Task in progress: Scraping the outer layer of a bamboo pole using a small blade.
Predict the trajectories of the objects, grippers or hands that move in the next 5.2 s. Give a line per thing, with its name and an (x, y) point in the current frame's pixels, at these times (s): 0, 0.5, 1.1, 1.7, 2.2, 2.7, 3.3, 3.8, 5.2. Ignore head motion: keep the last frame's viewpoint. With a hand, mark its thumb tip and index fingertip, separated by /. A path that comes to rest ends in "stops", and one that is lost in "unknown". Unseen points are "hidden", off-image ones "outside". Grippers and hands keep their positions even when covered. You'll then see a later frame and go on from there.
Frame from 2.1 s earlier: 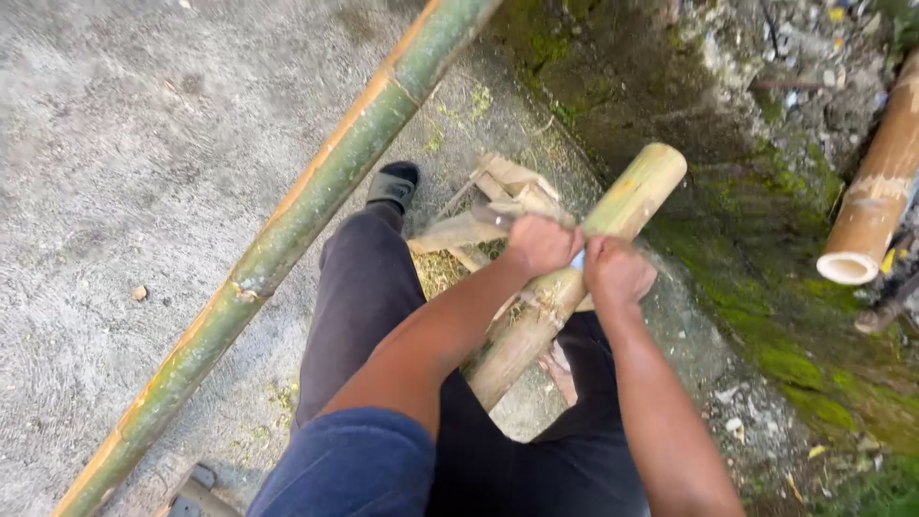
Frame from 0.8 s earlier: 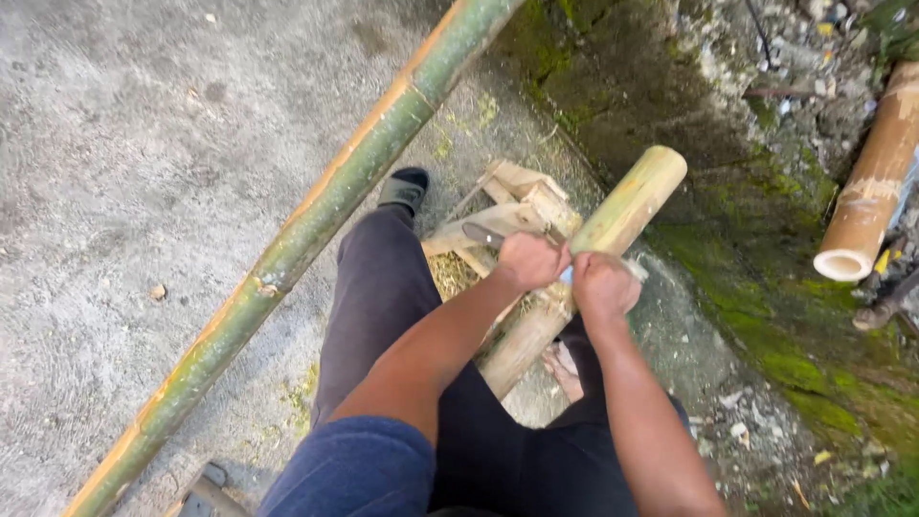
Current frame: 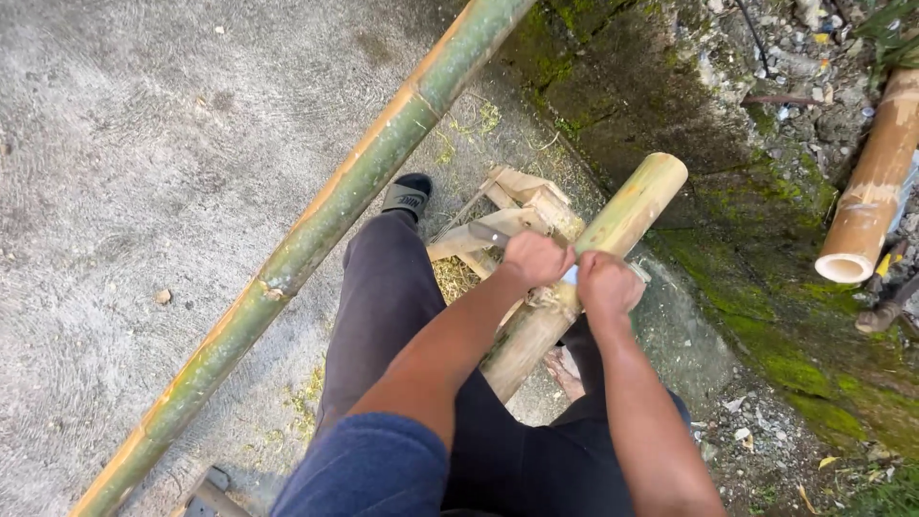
small knife with wooden handle: (554, 266) (547, 275) (550, 272) (614, 167) (629, 142) (622, 145) (625, 144) (616, 163) (589, 209)
left hand: (572, 252)/(545, 276) (569, 266)/(543, 279) (575, 259)/(544, 275) (643, 155)/(606, 169) (656, 130)/(620, 144) (652, 132)/(614, 146) (656, 128)/(620, 145) (643, 150)/(608, 165) (616, 195)/(585, 208)
right hand: (590, 254)/(591, 272) (586, 265)/(587, 281) (591, 262)/(586, 281) (655, 161)/(644, 180) (669, 137)/(660, 147) (664, 139)/(655, 153) (666, 137)/(660, 153) (655, 158)/(648, 175) (625, 205)/(619, 220)

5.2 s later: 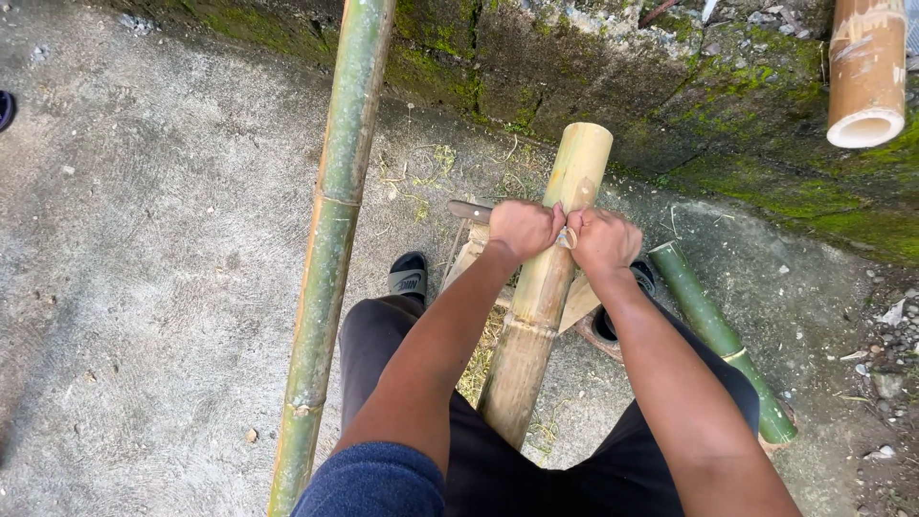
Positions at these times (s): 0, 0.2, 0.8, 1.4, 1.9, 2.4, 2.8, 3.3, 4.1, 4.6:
small knife with wooden handle: (544, 231) (543, 241) (541, 275) (536, 295) (533, 302) (527, 308) (556, 197) (560, 162) (562, 176) (562, 178)
left hand: (561, 207)/(540, 231) (559, 220)/(539, 243) (555, 252)/(535, 276) (551, 275)/(533, 296) (549, 280)/(529, 302) (546, 288)/(526, 300) (577, 179)/(549, 199) (582, 138)/(557, 161) (584, 154)/(557, 179) (583, 157)/(557, 181)
right hand: (578, 210)/(583, 225) (576, 221)/(582, 236) (571, 255)/(578, 269) (564, 280)/(571, 289) (564, 284)/(569, 295) (561, 290)/(569, 306) (594, 175)/(599, 192) (600, 139)/(602, 148) (598, 157)/(601, 163) (597, 160)/(600, 168)

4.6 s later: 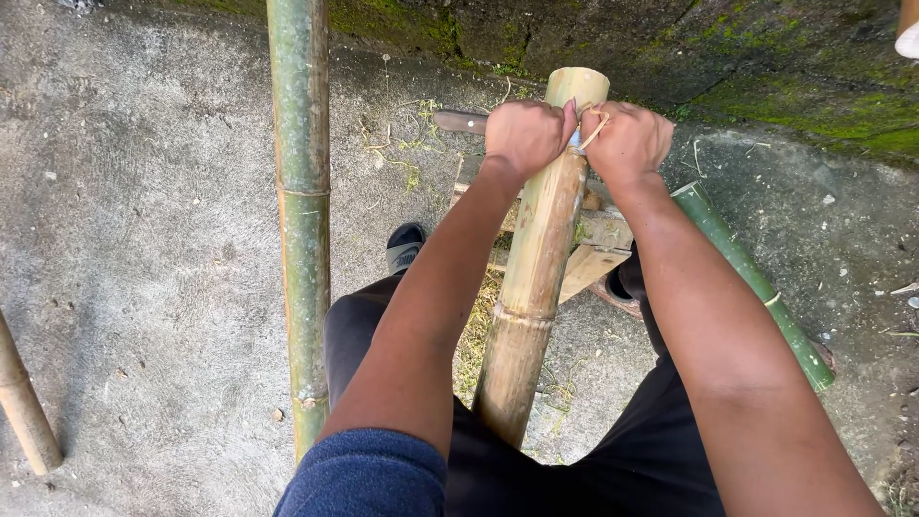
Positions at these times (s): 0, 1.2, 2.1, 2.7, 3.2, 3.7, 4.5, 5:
small knife with wooden handle: (553, 135) (546, 177) (543, 223) (535, 272) (532, 281) (551, 166) (555, 176) (551, 220)
left hand: (575, 106)/(548, 138) (567, 150)/(539, 178) (563, 198)/(540, 221) (552, 249)/(529, 269) (549, 258)/(527, 278) (574, 141)/(544, 171) (576, 145)/(551, 172) (568, 195)/(545, 216)
right hand: (592, 107)/(597, 116) (585, 152)/(592, 161) (579, 200)/(587, 213) (568, 252)/(574, 260) (567, 262)/(573, 272) (593, 143)/(601, 160) (597, 147)/(604, 160) (589, 194)/(596, 206)

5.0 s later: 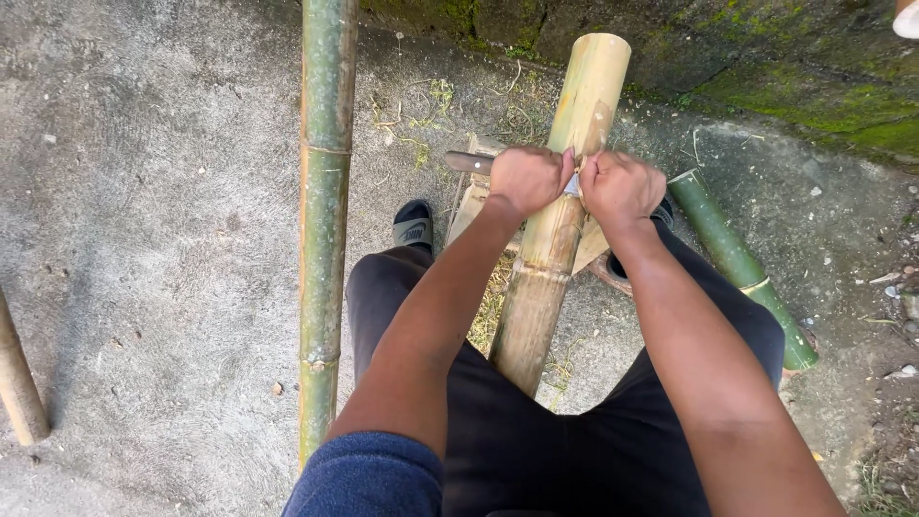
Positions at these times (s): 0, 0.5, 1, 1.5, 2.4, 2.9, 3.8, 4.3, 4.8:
small knife with wooden handle: (554, 180) (538, 238) (559, 142) (559, 157) (549, 217) (556, 168) (553, 195) (559, 151) (561, 131)
left hand: (571, 153)/(548, 176) (555, 215)/(533, 235) (579, 116)/(553, 141) (576, 128)/(552, 153) (569, 194)/(541, 215) (560, 138)/(536, 171) (556, 166)/(534, 197) (560, 130)/(540, 150) (559, 100)/(543, 131)
right hand: (591, 153)/(598, 167) (573, 217)/(583, 230) (598, 118)/(603, 131) (596, 131)/(603, 145) (584, 190)/(594, 208) (590, 145)/(596, 151) (589, 166)/(599, 182) (592, 121)/(601, 135) (590, 97)/(598, 103)

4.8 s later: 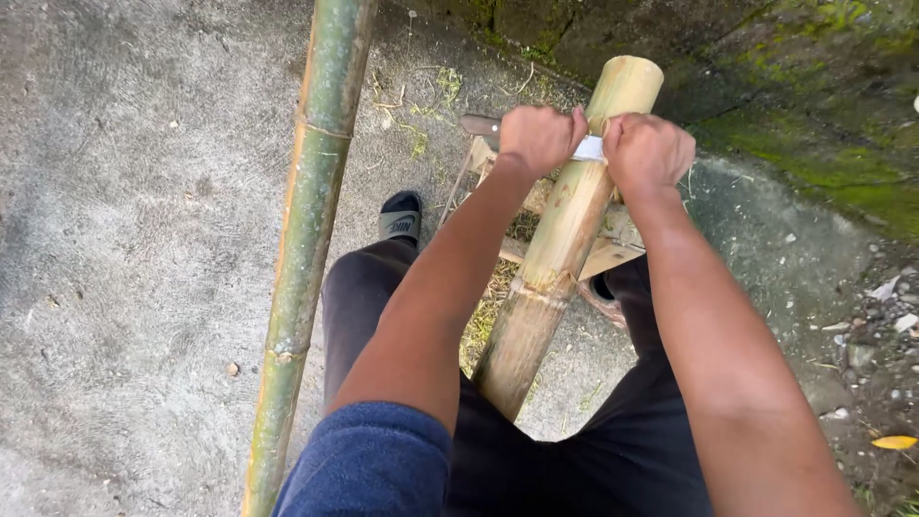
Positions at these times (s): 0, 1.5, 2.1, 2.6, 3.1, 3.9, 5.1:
small knife with wooden handle: (577, 145) (546, 261) (543, 253) (539, 258) (539, 263) (548, 264) (552, 240)
left hand: (581, 114)/(559, 142) (553, 235)/(527, 258) (544, 230)/(521, 258) (540, 229)/(520, 260) (542, 229)/(521, 259) (553, 241)/(536, 257) (577, 228)/(534, 243)
right hand: (615, 116)/(621, 124) (587, 239)/(594, 258) (580, 233)/(587, 250) (575, 232)/(581, 247) (574, 236)/(582, 252) (591, 243)/(598, 257) (595, 205)/(599, 237)

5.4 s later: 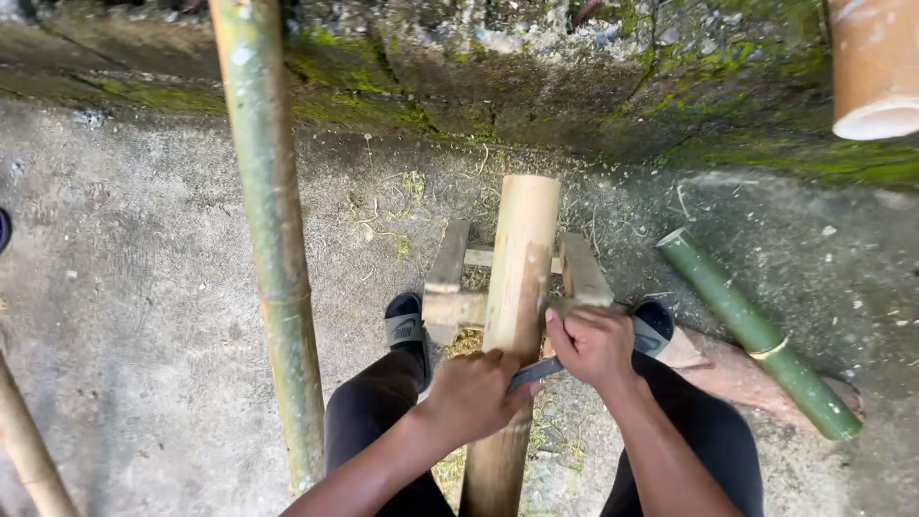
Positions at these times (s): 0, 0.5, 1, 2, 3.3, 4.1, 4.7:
small knife with wooden handle: (531, 373) (537, 338) (542, 377) (518, 295) (528, 205) stops
left hand: (535, 385)/(505, 372) (524, 351)/(495, 342) (528, 391)/(496, 386) (522, 280)/(490, 294) (535, 178)/(511, 212) stops
right hand: (551, 311)/(578, 341) (585, 291)/(603, 323) (586, 322)/(609, 357) (551, 248)/(565, 276) (567, 171)/(572, 188) stops

